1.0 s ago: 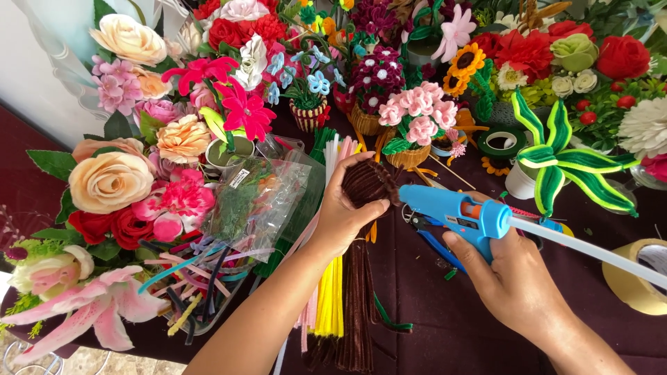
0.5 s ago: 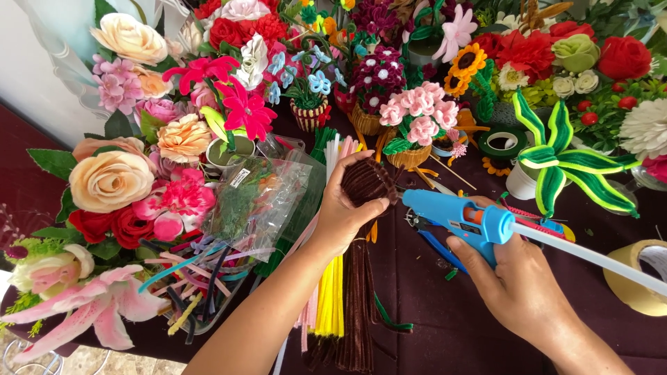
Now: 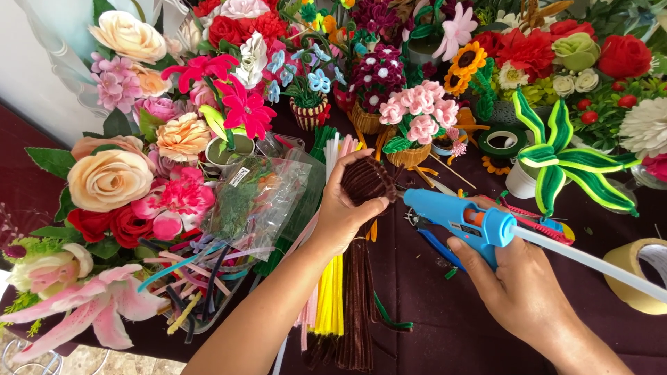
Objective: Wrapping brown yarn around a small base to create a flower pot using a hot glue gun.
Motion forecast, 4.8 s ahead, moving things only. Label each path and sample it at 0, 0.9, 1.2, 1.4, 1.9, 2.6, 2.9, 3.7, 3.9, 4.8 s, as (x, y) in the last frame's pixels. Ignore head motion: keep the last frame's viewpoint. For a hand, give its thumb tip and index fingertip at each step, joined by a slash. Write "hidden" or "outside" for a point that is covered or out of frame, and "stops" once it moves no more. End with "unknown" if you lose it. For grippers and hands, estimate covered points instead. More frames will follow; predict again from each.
blue hot glue gun: (467, 220) (519, 225) (486, 224) (484, 223) (553, 226) outside outside outside (656, 260) (656, 260)
small brown yarn-wrapped pot: (368, 182) (376, 186) (373, 186) (373, 186) (376, 186) (370, 191) (372, 192) (376, 192) (383, 199) (370, 192)
left hand: (385, 198)/(373, 154) (386, 201)/(376, 157) (389, 207)/(379, 158) (390, 206)/(379, 159) (391, 201)/(380, 157) (377, 206)/(363, 163) (379, 208)/(365, 165) (390, 210)/(373, 164) (401, 209)/(386, 167) (392, 212)/(364, 175)
right hand: (455, 250)/(464, 205) (498, 244)/(487, 269) (473, 249)/(471, 231) (471, 250)/(479, 208) (528, 243)/(522, 296) outside outside outside (578, 230)/(551, 214) (408, 230)/(408, 219)

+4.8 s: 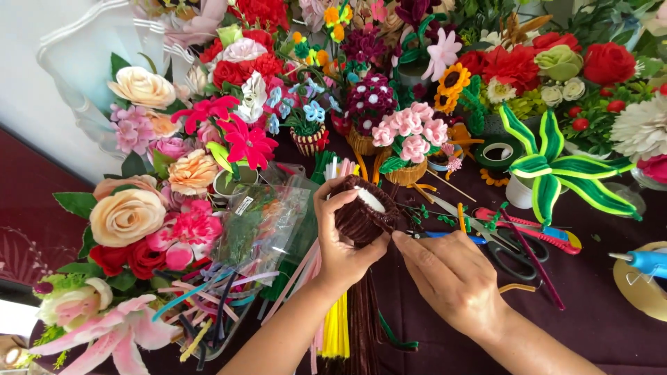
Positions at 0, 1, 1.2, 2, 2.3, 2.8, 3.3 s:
left hand: (387, 230)/(356, 196) (377, 229)/(350, 193) (379, 229)/(353, 193) (378, 235)/(353, 192) (379, 237)/(355, 185) (385, 235)/(320, 169) (397, 237)/(360, 178)

